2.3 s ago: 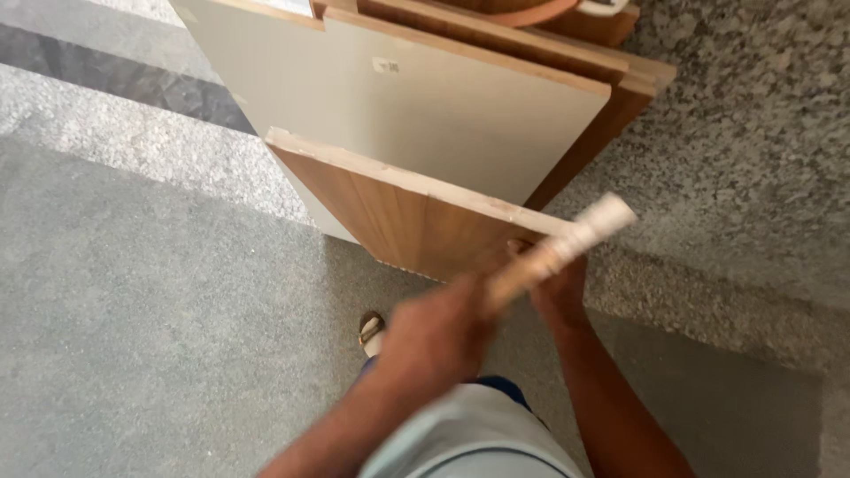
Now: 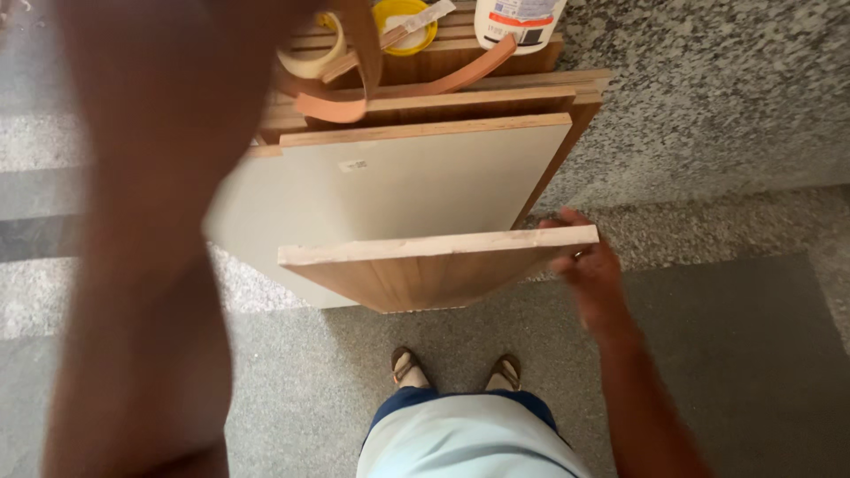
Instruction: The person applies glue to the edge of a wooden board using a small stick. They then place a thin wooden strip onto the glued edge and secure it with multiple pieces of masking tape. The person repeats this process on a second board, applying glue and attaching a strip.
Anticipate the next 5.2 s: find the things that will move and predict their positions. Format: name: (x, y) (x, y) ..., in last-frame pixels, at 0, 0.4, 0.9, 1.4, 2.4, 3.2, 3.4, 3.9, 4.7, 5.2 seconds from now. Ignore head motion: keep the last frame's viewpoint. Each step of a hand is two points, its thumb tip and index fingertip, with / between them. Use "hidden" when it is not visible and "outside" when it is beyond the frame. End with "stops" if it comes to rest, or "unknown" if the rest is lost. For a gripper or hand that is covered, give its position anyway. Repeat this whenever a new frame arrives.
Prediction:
brown wood-grain board: (428, 272) (446, 268) (445, 271) (424, 280) (420, 277) (412, 281) (459, 275) (401, 289) (376, 297) (433, 300)
thin orange wooden strip: (365, 73) (498, 170) (437, 208) (437, 237) (442, 241) (443, 247) (450, 250) (428, 249) (387, 265) (433, 266)
left hand: outside (443, 151)/(434, 127) (321, 204)/(308, 193) (277, 239)/(281, 229) (314, 264)/(318, 245) (310, 269)/(310, 249) (435, 313)/(428, 239) (326, 308)/(265, 247) (333, 314)/(307, 254) (383, 321)/(367, 255)
right hand: (564, 260)/(564, 212) (686, 209)/(613, 158) (602, 210)/(612, 185) (586, 212)/(593, 203) (583, 223)/(584, 212) (585, 257)/(591, 225) (586, 260)/(592, 233) (588, 254)/(596, 225) (407, 324)/(408, 245) (516, 317)/(542, 234)

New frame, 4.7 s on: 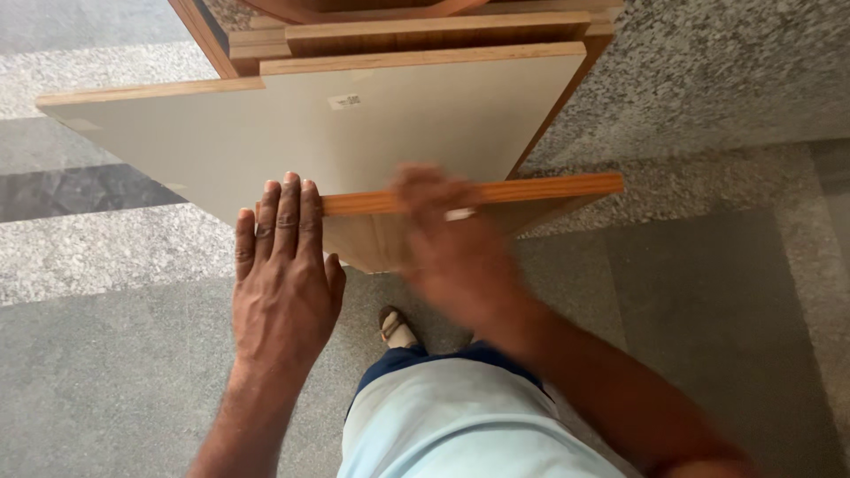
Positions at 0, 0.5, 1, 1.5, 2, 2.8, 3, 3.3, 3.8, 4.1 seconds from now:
brown wood-grain board: (379, 236) (440, 240) (430, 237) (432, 238) (411, 249) (455, 250) (456, 257) (427, 262) stops
thin orange wooden strip: (392, 200) (442, 204) (439, 197) (445, 191) (439, 206) (469, 200) (473, 216) (447, 227) (455, 239) (455, 239)
left hand: (333, 255)/(304, 189) (385, 262)/(368, 191) (362, 256)/(317, 180) (363, 254)/(339, 179) (350, 236)/(336, 201) (350, 251)/(331, 198) (366, 243)/(341, 199) (375, 252)/(340, 161) (213, 234)/(206, 228) (355, 187)/(338, 206)
right hand: (411, 265)/(412, 181) (521, 255)/(553, 167) (553, 232)/(582, 150) (517, 232)/(544, 154) (417, 228)/(450, 164) (615, 193)/(631, 150) (593, 181)/(613, 128) (462, 213)/(473, 161) (520, 156)/(503, 113) (548, 155)/(518, 124)

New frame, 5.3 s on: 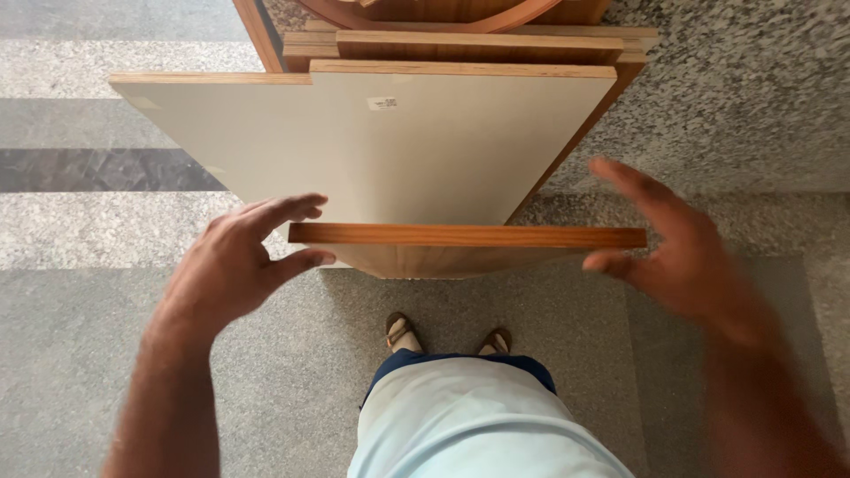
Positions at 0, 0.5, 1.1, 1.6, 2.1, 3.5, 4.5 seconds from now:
masking tape roll: hidden hidden outside outside hidden (354, 314) (358, 289)
left hand: (326, 250)/(321, 207) (516, 185)/(507, 143) (513, 183)/(524, 143) outside unknown
right hand: (594, 258)/(602, 163) (639, 148)/(534, 95) (606, 142)/(533, 89) (488, 173)/(481, 172) (449, 176)/(434, 151) (400, 234)/(386, 211) (396, 268)/(396, 256)

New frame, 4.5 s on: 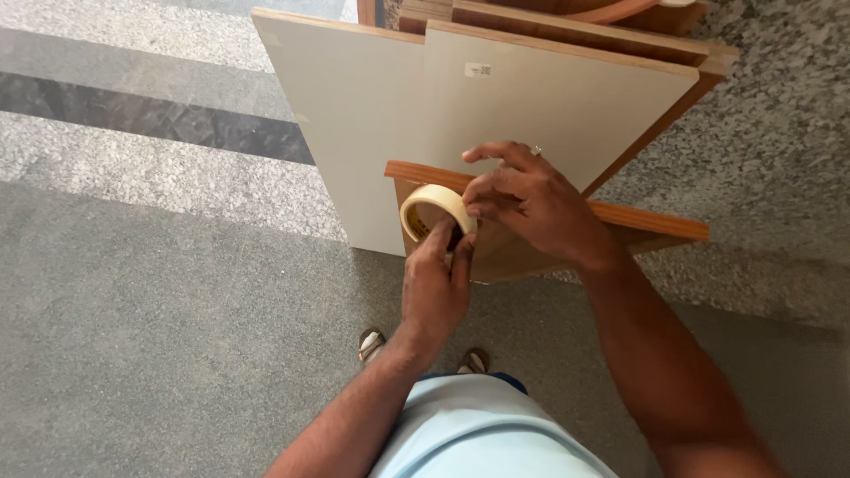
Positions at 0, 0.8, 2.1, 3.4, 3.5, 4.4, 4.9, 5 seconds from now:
masking tape roll: (437, 218) (433, 217) (426, 223) (405, 219) (406, 217) (417, 211) (415, 220) (415, 220)
left hand: (470, 236)/(463, 220) (462, 236)/(457, 228) (458, 241)/(450, 242) (409, 207)/(420, 235) (412, 207)/(419, 238) (422, 189)/(432, 226) stops
right hand: (471, 210)/(471, 200) (466, 215)/(467, 202) (460, 223)/(465, 206) (423, 140)/(433, 141) (424, 145)/(432, 147) (418, 180)/(430, 161) (415, 185)/(434, 164) (416, 186)/(438, 166)

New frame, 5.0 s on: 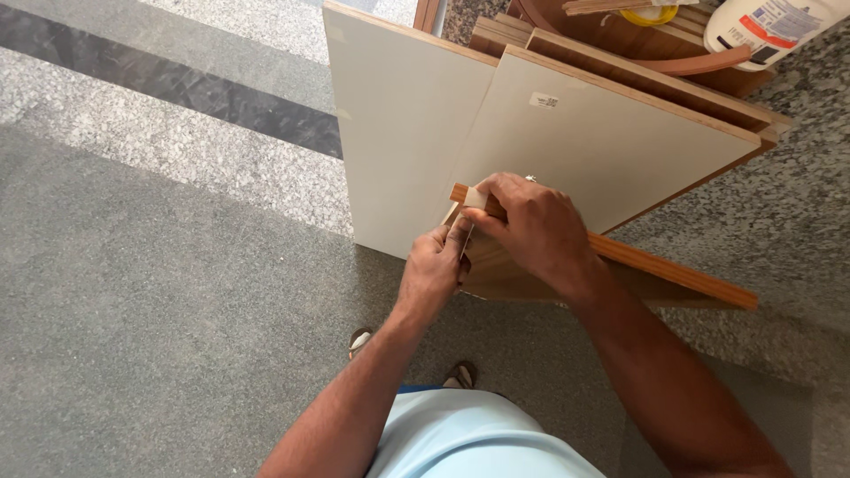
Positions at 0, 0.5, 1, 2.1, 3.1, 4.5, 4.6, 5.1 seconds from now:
masking tape roll: (461, 250) (469, 270) (466, 307) (486, 269) (498, 266) (489, 281) (490, 277) (503, 292)
left hand: (465, 218)/(466, 252) (457, 232)/(471, 253) (467, 289)/(473, 310) (506, 270)/(503, 283) (505, 258)/(505, 284) (501, 242)/(505, 271) (495, 245)/(504, 267) (510, 286)/(513, 290)
right hand: (467, 215)/(489, 197) (456, 218)/(485, 199) (479, 227)/(492, 202) (528, 203)/(525, 204) (517, 193)/(529, 199) (499, 243)/(523, 217) (495, 241)/(524, 209) (513, 250)/(522, 195)

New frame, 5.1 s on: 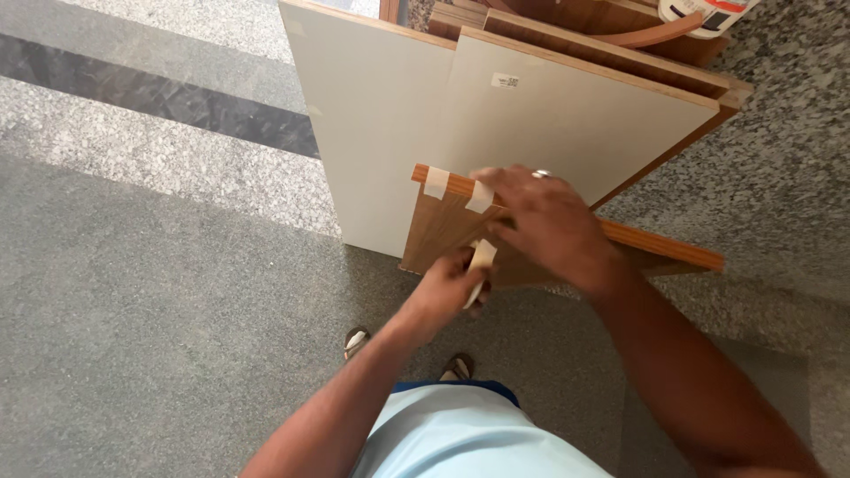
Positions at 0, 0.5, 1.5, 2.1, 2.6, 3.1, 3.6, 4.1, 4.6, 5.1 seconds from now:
masking tape roll: (479, 272) (492, 267) (494, 258) (494, 257) (490, 268) (511, 299) (520, 278) (546, 270) (549, 263) (522, 262)
left hand: (485, 266)/(490, 270) (511, 271)/(504, 286) (495, 233)/(502, 266) (492, 231)/(498, 264) (491, 238)/(500, 264) (509, 263)/(520, 281) (540, 300)/(551, 295) (558, 278)/(555, 288) (560, 274)/(557, 285) (532, 253)/(535, 281)
right hand: (483, 228)/(489, 174) (525, 197)/(526, 204) (496, 200)/(504, 206) (504, 232)/(517, 216) (494, 239)/(517, 213) (491, 239)/(520, 216) (540, 281)/(540, 225) (554, 209)/(555, 214) (552, 219)/(552, 219) (548, 171)/(547, 182)

